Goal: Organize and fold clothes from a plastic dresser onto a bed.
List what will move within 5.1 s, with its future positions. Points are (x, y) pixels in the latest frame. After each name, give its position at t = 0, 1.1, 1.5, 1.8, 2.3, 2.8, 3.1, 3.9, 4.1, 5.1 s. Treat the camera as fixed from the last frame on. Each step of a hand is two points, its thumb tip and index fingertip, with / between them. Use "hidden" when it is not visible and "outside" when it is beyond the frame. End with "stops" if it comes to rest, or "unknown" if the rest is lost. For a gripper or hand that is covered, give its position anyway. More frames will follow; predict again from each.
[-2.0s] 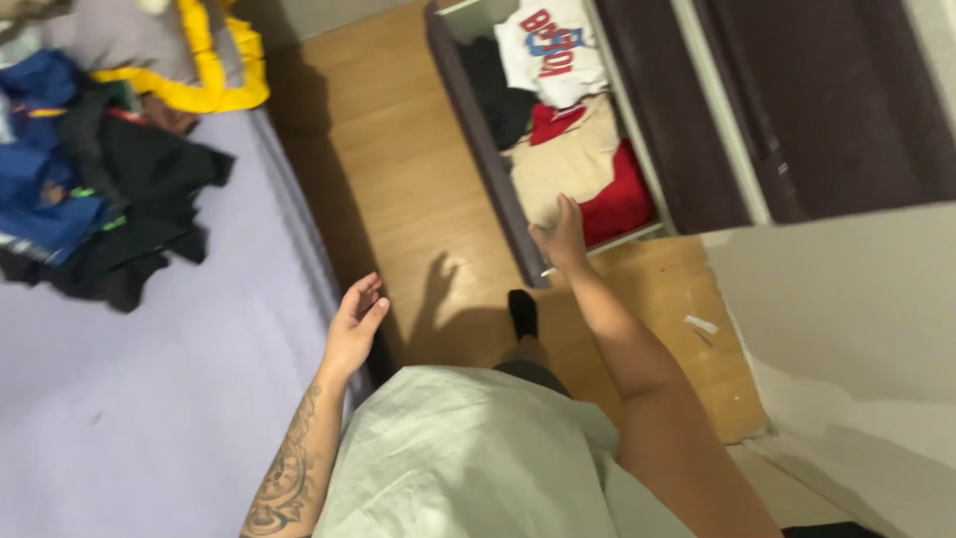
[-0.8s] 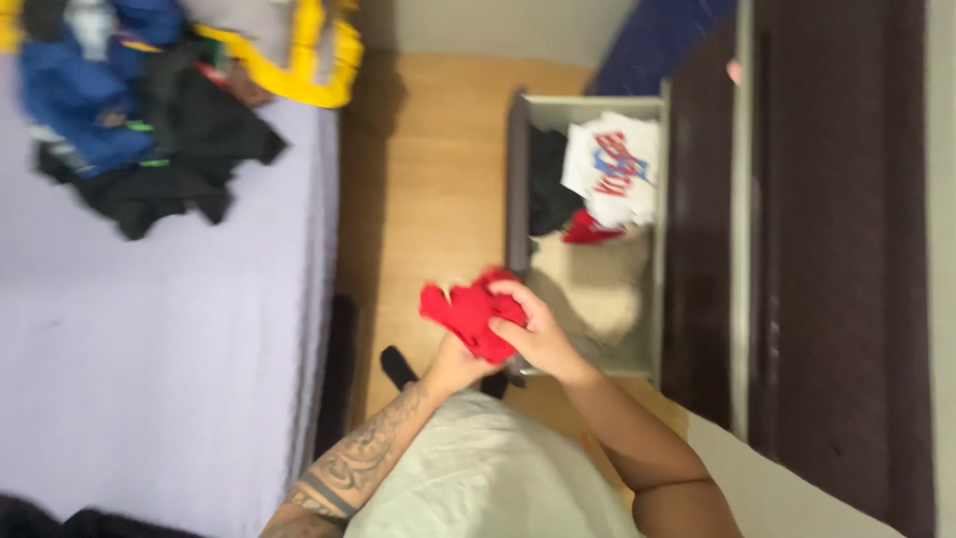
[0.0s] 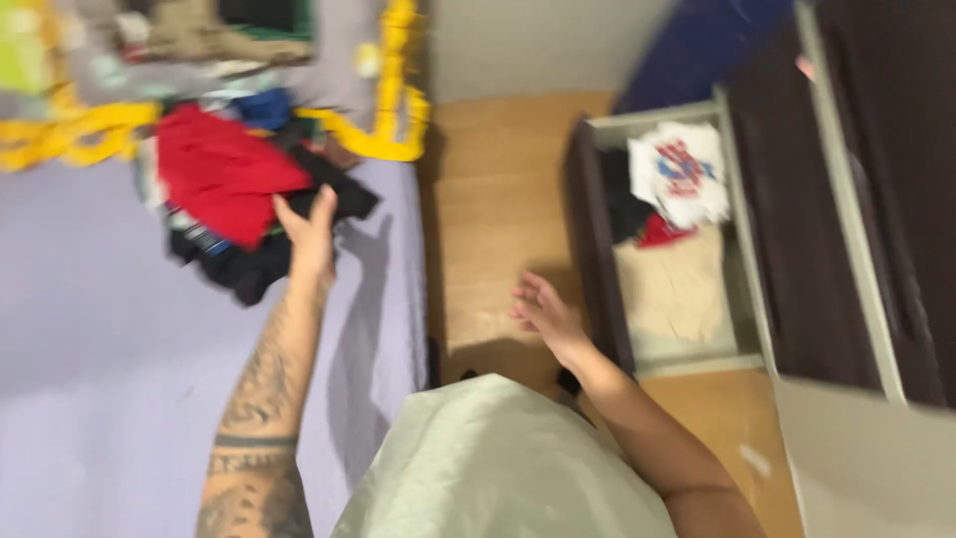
white Boston print shirt: (680, 173) (680, 173) (676, 176) (654, 210) (631, 248) (483, 222) (207, 156) (202, 147) stops
white T-shirt: hidden hidden hidden (678, 175) (678, 175) (678, 175) (678, 175) (678, 175) (670, 190) (510, 238)
left hand: (330, 192)/(278, 194) (535, 256)/(530, 252) (533, 259)/(532, 257) (546, 260)/(543, 256) (594, 256)/(599, 265) (446, 197)/(464, 186) (190, 186)/(194, 171) (556, 253)/(537, 234) (570, 269)/(554, 250) (519, 252)/(530, 241)
right hand: (522, 302)/(525, 276) (683, 190)/(666, 216) (704, 213)/(699, 222) (652, 245)/(646, 248) (621, 271)/(622, 278) (539, 296)/(542, 291) (520, 289)/(522, 290) (642, 238)/(696, 214) (636, 248)/(680, 212) (575, 290)/(568, 265)

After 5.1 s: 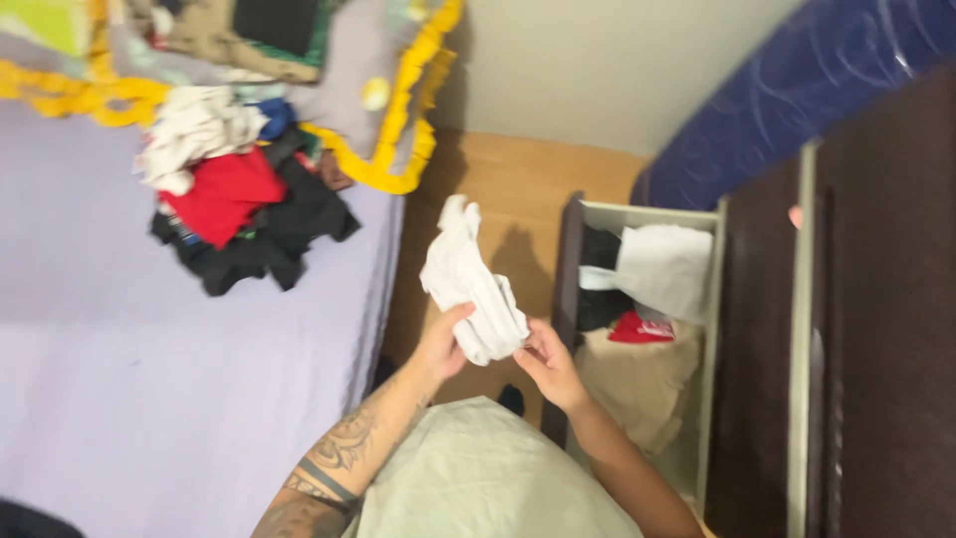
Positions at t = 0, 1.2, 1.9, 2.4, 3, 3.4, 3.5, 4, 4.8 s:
white T-shirt: (472, 284) (177, 162) stops
white paper slip: (596, 278) (596, 278) (587, 282) (587, 315) (650, 526) outside outside outside hidden
left hand: (467, 304)/(486, 293) (482, 310)/(472, 290) (478, 317)/(478, 312) (510, 325)/(515, 318) (555, 414)/(561, 409) (616, 505)/(620, 495) (628, 520)/(632, 509) (613, 503)/(617, 493) (502, 363)/(508, 359)
right hand: (518, 353)/(518, 326) (606, 310)/(609, 301) (601, 280)/(608, 283) (601, 322)/(601, 316) (645, 510)/(647, 506) outside outside outside (608, 358)/(609, 348)

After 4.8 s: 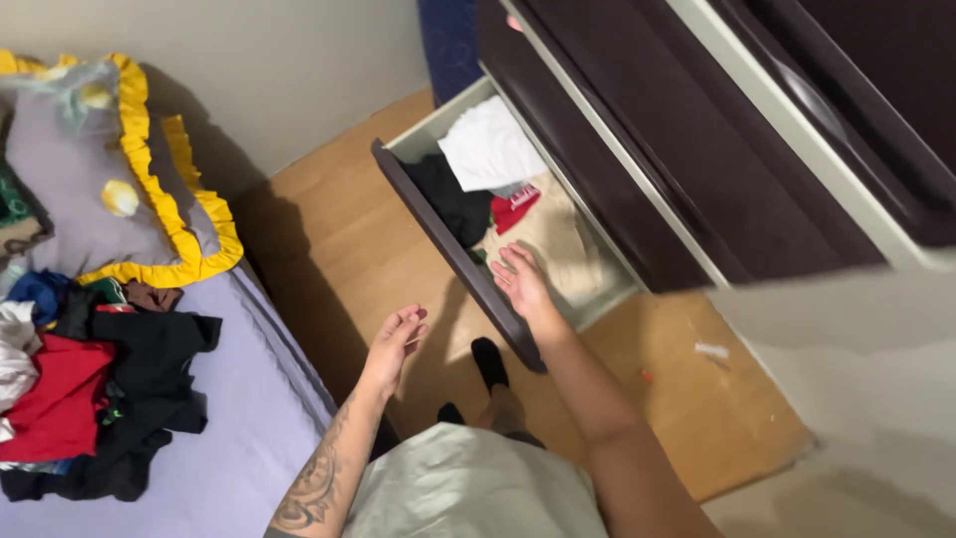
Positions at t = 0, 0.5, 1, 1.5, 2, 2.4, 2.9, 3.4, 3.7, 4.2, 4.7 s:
folded white shorts: (490, 145) (504, 163) (472, 186) (228, 354) outside outside outside outside outside outside outside
left hand: (411, 317)/(420, 311) (411, 298)/(417, 291) (399, 282)/(423, 275) (252, 386)/(267, 351) outside outside outside outside outside outside outside
right hand: (509, 250)/(509, 242) (504, 189)/(503, 198) (475, 241)/(466, 230) (330, 393)/(312, 375) (213, 431)/(199, 438) outside outside outside outside outside outside

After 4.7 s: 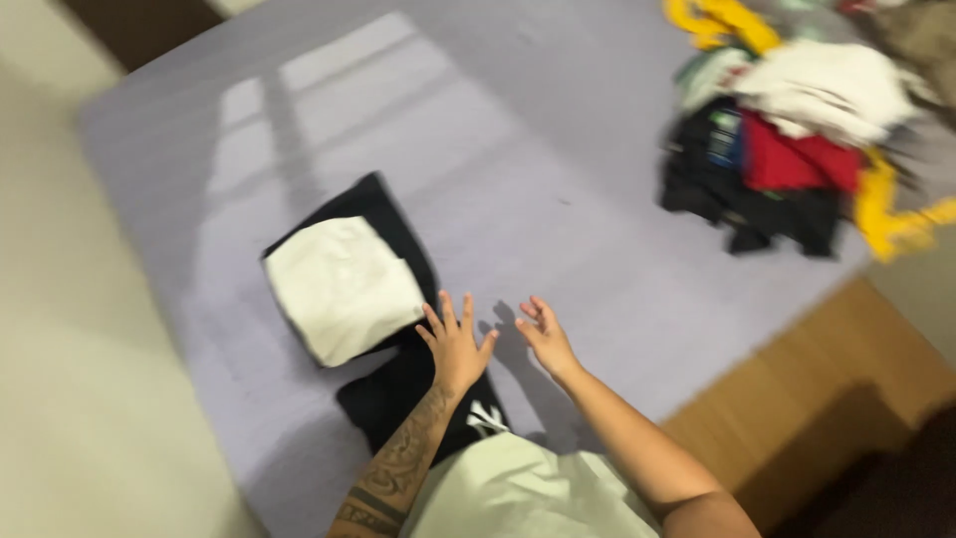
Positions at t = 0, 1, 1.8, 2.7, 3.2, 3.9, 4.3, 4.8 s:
folded beige shorts: outside outside outside outside outside (564, 384) (411, 318) (352, 274)
left hand: (493, 335)/(463, 295) (834, 521)/(858, 464) outside outside/(867, 535) (816, 492)/(818, 478) (497, 390)/(480, 353) (366, 338)/(352, 316) (353, 305)/(313, 297)
right hand: (517, 321)/(531, 297) outside outside outside outside/(909, 523) (611, 357)/(601, 340) (465, 295)/(466, 285) (406, 272)/(426, 233)

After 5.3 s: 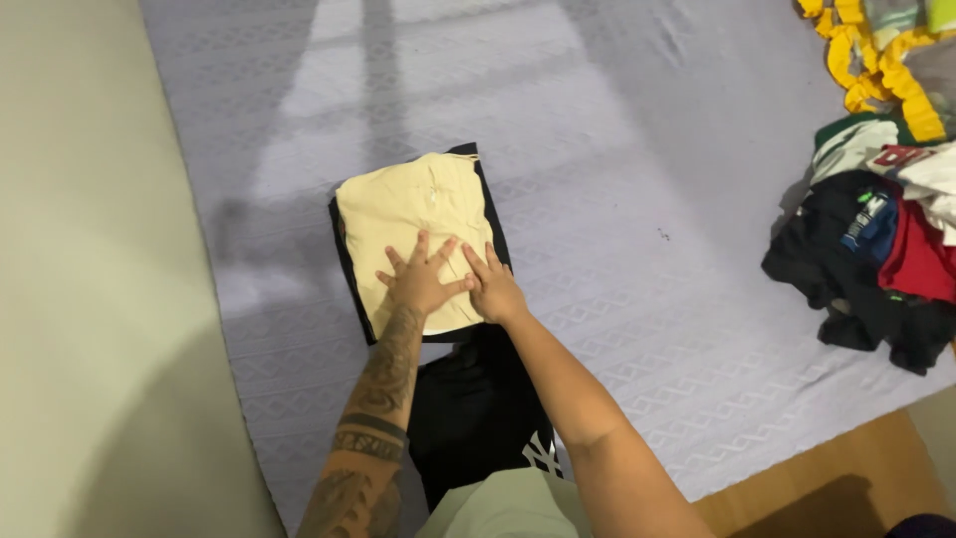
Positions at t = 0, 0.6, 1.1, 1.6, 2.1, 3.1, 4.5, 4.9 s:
folded beige shorts: (415, 239) (364, 313) stops
left hand: (476, 287)/(455, 239) (571, 422)/(561, 365) outside outside outside outside (710, 504)/(740, 500) (563, 470)/(579, 448)
right hand: (467, 277)/(466, 245) (567, 434)/(597, 389) outside outside outside outside outside/(806, 522) (749, 518)/(738, 472)

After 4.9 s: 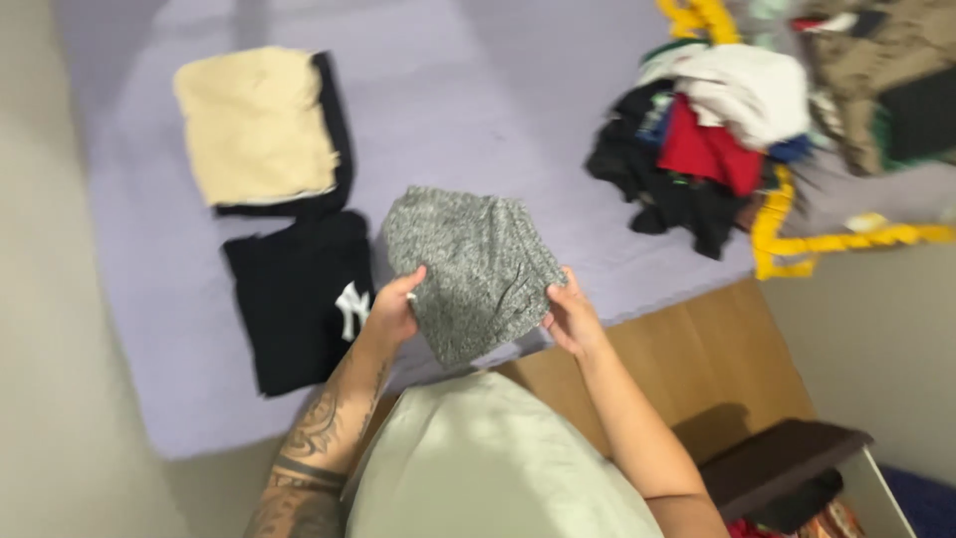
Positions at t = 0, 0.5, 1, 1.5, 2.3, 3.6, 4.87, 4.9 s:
gray striped shorts: (471, 272) (302, 147) (275, 87) (245, 75) (222, 105) hidden hidden hidden
black garment: (799, 501) (799, 501) (799, 501) (799, 501) (799, 501) (799, 501) (801, 376) (796, 350)
left hand: (422, 269)/(443, 266) (297, 168)/(305, 153) (284, 149)/(258, 128) (339, 137)/(325, 108) (439, 260)/(453, 217) (663, 459)/(704, 443) (677, 355)/(700, 318) (673, 341)/(695, 302)
right hand: (544, 290)/(545, 268) (396, 193)/(408, 176) (347, 142)/(358, 142) (341, 148)/(351, 136) (448, 267)/(487, 243) (689, 519)/outside (778, 420)/(825, 415) (781, 397)/(820, 387)

